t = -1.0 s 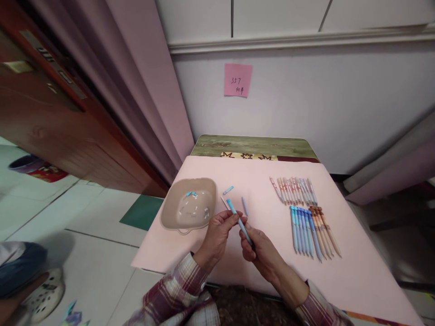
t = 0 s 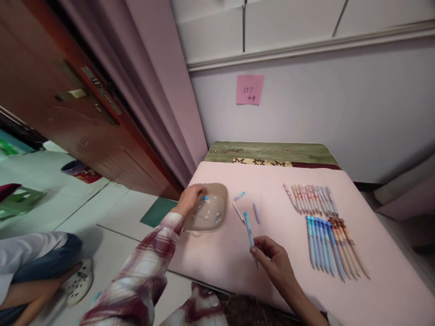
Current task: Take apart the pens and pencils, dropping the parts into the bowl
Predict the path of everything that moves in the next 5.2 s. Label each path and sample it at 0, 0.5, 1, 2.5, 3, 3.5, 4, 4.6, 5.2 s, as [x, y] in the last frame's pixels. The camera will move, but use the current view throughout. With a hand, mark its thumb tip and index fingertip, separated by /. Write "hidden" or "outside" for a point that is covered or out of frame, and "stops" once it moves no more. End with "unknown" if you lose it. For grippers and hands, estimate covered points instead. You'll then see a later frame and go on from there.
light blue pen: [251, 237] [252, 235] [251, 230] [252, 267] [251, 273] [277, 241] [304, 228] [303, 237] [303, 237]
small blue pen cap with clip: [207, 198] [219, 206] [233, 215] [232, 254] [233, 258] [276, 228] hidden hidden hidden
right hand: [252, 247]/[252, 248] [254, 245]/[253, 246] [262, 246]/[259, 243] [265, 288]/[261, 283] [262, 294]/[260, 283] [286, 266]/[288, 269] [306, 241]/[310, 245] [258, 217]/[259, 222] [238, 201]/[239, 200]

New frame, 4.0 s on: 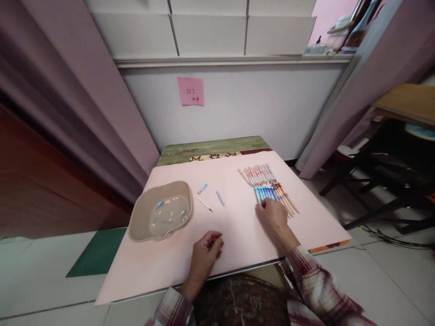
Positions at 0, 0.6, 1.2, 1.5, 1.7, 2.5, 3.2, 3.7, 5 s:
pale blue lower pen barrel: [220, 197] [219, 197] [220, 198] [220, 199] [220, 199] [222, 200] [224, 204] [223, 202] [228, 190]
thin white pen refill: [205, 204] [205, 204] [205, 204] [201, 203] [221, 192] [236, 187] [229, 191] [227, 192] [225, 180]
left hand: [223, 238]/[223, 238] [221, 242]/[222, 242] [218, 244]/[220, 244] [216, 238]/[218, 239] [212, 225]/[213, 226] [222, 203]/[222, 205] [223, 207]/[224, 209] [223, 207]/[223, 209] [207, 191]/[210, 188]
right hand: [260, 205]/[264, 208] [221, 200]/[223, 204] [201, 194]/[202, 194] [205, 206]/[208, 209] [220, 193]/[220, 200] [238, 183]/[238, 186] [231, 189]/[231, 190] [229, 191]/[228, 193] [227, 192]/[228, 192]

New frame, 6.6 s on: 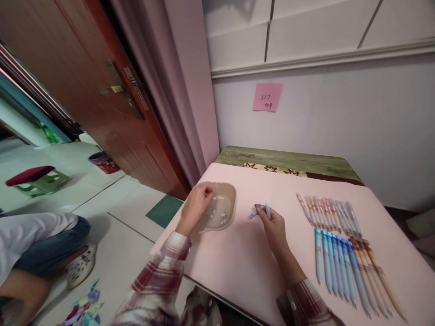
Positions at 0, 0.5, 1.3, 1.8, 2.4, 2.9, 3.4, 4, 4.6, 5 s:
pale blue lower pen barrel: [268, 213] [266, 214] [267, 212] [259, 216] stops
blue upper pen barrel: [258, 211] [253, 213] [251, 211] [244, 211] [249, 207] [250, 207] [247, 207] stops
left hand: [213, 195]/[213, 194] [208, 208]/[209, 208] [224, 211]/[223, 206] [245, 211]/[241, 209] [203, 193]/[203, 193] [205, 206]/[206, 206] [219, 198]/[220, 198] [244, 203]/[243, 199] stops
right hand: [258, 209]/[256, 206] [256, 211]/[256, 208] [258, 209]/[258, 213] [248, 216]/[245, 214] [251, 214]/[250, 212] [250, 213]/[250, 212] [250, 213]/[248, 213] stops

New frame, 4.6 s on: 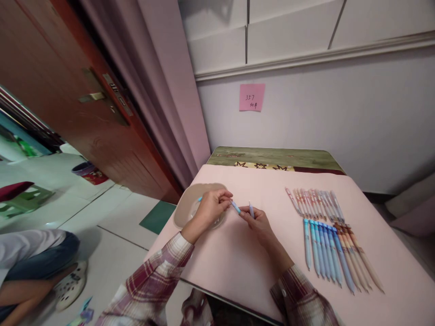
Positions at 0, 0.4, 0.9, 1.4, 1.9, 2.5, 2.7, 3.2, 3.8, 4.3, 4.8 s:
left hand: [232, 203]/[234, 199] [232, 205]/[235, 196] [233, 205]/[232, 195] [213, 195]/[212, 192] [196, 211]/[196, 212] [200, 214]/[202, 214] [213, 202]/[214, 198] [239, 200]/[237, 200] [233, 198]/[237, 201] [198, 193]/[198, 193] [203, 199]/[201, 200]

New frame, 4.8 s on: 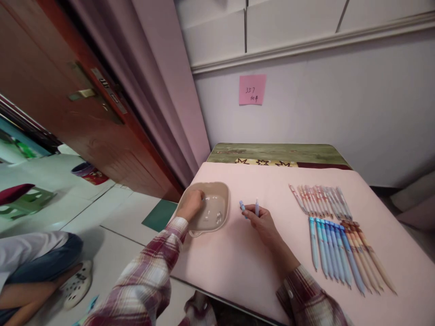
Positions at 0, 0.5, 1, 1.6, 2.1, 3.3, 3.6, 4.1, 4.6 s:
pale blue lower pen barrel: [257, 210] [257, 209] [255, 212] [268, 221] [276, 239] [266, 253] [266, 258] [258, 254] [261, 251]
blue upper pen barrel: [242, 206] [242, 207] [239, 211] [243, 212] [241, 223] [245, 234] [239, 230] [241, 232] [249, 221]
thin white pen refill: hidden hidden hidden [253, 214] [259, 232] hidden hidden hidden hidden
small blue pen cap with clip: [201, 204] [201, 204] [201, 204] [201, 204] [201, 204] [201, 204] [201, 204] [201, 204] [211, 209]
left hand: [204, 199]/[202, 200] [222, 204]/[220, 203] [242, 209]/[238, 207] [242, 215]/[244, 213] [250, 226]/[248, 221] [255, 242]/[253, 234] [247, 237]/[246, 228] [248, 238]/[247, 229] [221, 210]/[219, 207]
right hand: [244, 211]/[243, 211] [244, 211]/[243, 211] [244, 213]/[242, 212] [265, 223]/[262, 221] [274, 240]/[269, 233] [269, 250]/[263, 264] [260, 256]/[263, 258] [253, 257]/[261, 259] [260, 246]/[255, 253]

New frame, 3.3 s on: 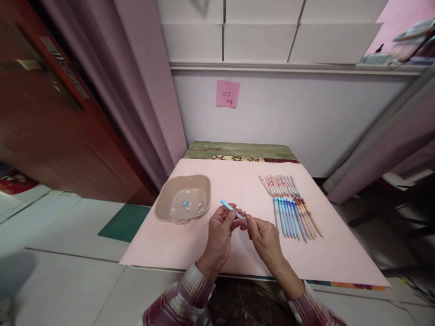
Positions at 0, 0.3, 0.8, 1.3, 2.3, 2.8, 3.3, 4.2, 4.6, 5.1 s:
pale blue lower pen barrel: [245, 221] [245, 224] [239, 222] [240, 221] [244, 220] [243, 225] [243, 227] [243, 227] [242, 229] [251, 226]
blue upper pen barrel: [229, 207] [223, 206] [225, 208] [231, 200] [231, 205] [227, 209] [226, 211] [228, 212] [229, 212] [248, 208]
small blue pen cap with clip: [185, 204] [185, 204] [185, 204] [193, 201] [218, 195] [218, 199] [217, 200] [219, 203] [221, 202] [247, 197]
left hand: [237, 210]/[234, 207] [230, 208]/[228, 205] [231, 210]/[229, 206] [206, 195]/[203, 193] [219, 196]/[218, 191] [221, 201]/[217, 194] [221, 205]/[218, 196] [223, 208]/[221, 199] [225, 205]/[222, 197] [251, 201]/[247, 196]
right hand: [247, 216]/[243, 231] [241, 222]/[243, 226] [236, 224]/[241, 227] [240, 216]/[236, 225] [244, 220]/[243, 223] [243, 226]/[242, 229] [242, 227]/[242, 231] [245, 225]/[243, 232] [242, 229]/[239, 231] [250, 225]/[252, 229]

